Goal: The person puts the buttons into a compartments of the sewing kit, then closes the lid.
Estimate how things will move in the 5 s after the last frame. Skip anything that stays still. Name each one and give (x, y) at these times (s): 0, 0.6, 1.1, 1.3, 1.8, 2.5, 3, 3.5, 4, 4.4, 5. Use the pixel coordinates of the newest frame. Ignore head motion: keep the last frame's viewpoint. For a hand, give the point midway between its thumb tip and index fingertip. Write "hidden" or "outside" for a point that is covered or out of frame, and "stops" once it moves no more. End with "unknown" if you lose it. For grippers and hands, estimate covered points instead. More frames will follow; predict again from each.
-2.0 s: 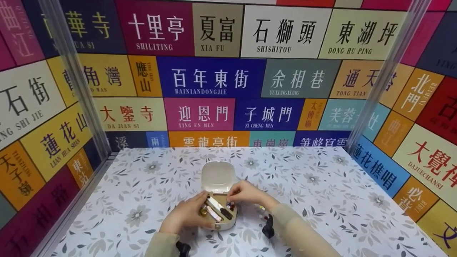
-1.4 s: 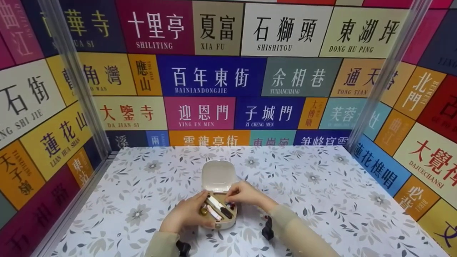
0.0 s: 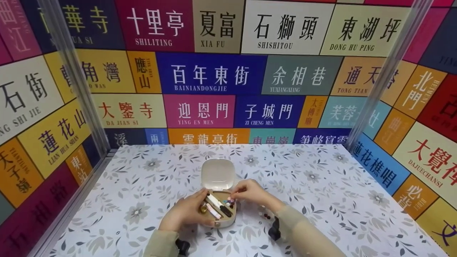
yellow button: (261, 204) (261, 204) (261, 204) (261, 205) (261, 205) (261, 204) (262, 204) (263, 203) (265, 200) (266, 198) (264, 194)
right hand: (236, 192) (260, 192) (266, 198) (265, 200) (265, 200) (266, 201) (267, 201) (268, 198) (269, 194) (271, 192) (269, 189)

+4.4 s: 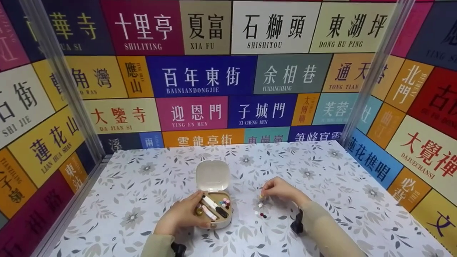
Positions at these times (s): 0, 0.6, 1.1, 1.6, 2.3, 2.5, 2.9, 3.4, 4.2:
yellow button: (261, 197) (260, 193) (261, 191) (264, 190) (262, 188) (262, 187) (260, 188) (257, 188) (247, 189)
right hand: (267, 190) (264, 188) (266, 187) (269, 186) (267, 183) (268, 183) (265, 183) (261, 183) (251, 185)

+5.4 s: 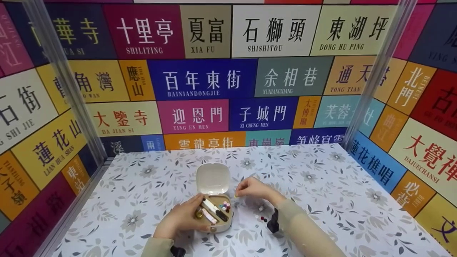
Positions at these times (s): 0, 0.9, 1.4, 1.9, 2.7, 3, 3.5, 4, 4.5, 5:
yellow button: (236, 196) (227, 198) (224, 200) (223, 201) stops
right hand: (240, 191) (231, 193) (229, 196) (227, 197) (227, 197) (226, 197) (240, 194) (261, 196) (265, 203) (265, 204)

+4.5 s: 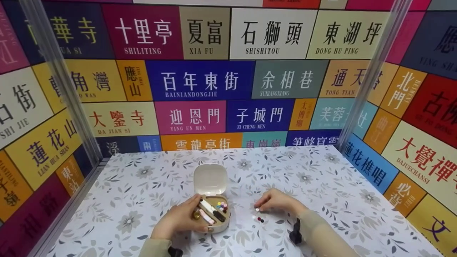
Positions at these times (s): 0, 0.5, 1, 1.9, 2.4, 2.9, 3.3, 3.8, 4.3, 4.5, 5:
pale pinkish-white button: (258, 209) (258, 210) (258, 210) (259, 209) (258, 210) (258, 208) (259, 206) (258, 201) (258, 195) (258, 194) (255, 194)
right hand: (262, 204) (262, 205) (262, 205) (263, 206) (263, 205) (263, 202) (263, 200) (263, 196) (264, 191) (263, 189) (260, 189)

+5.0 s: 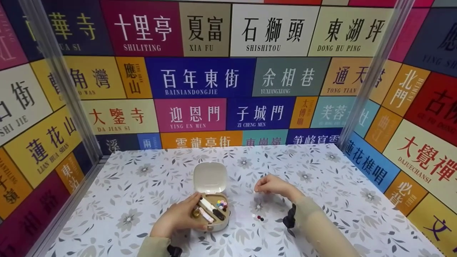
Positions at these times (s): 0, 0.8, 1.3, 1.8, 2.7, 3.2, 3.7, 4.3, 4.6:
pale pinkish-white button: (255, 192) (241, 193) (233, 195) (228, 197) (222, 199) stops
right hand: (260, 187) (245, 188) (238, 190) (232, 192) (226, 193) (225, 193) (225, 194) (239, 187) (251, 192)

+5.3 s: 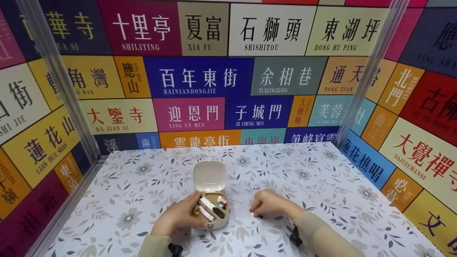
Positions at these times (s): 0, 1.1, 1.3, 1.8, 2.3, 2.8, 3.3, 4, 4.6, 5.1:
white button: (252, 213) (254, 200) (255, 193) (254, 191) (253, 191) (254, 191) (251, 188) (246, 188) (241, 189) (237, 189)
right hand: (257, 210) (259, 194) (259, 190) (258, 187) (258, 188) (258, 188) (255, 184) (250, 183) (244, 185) (242, 185)

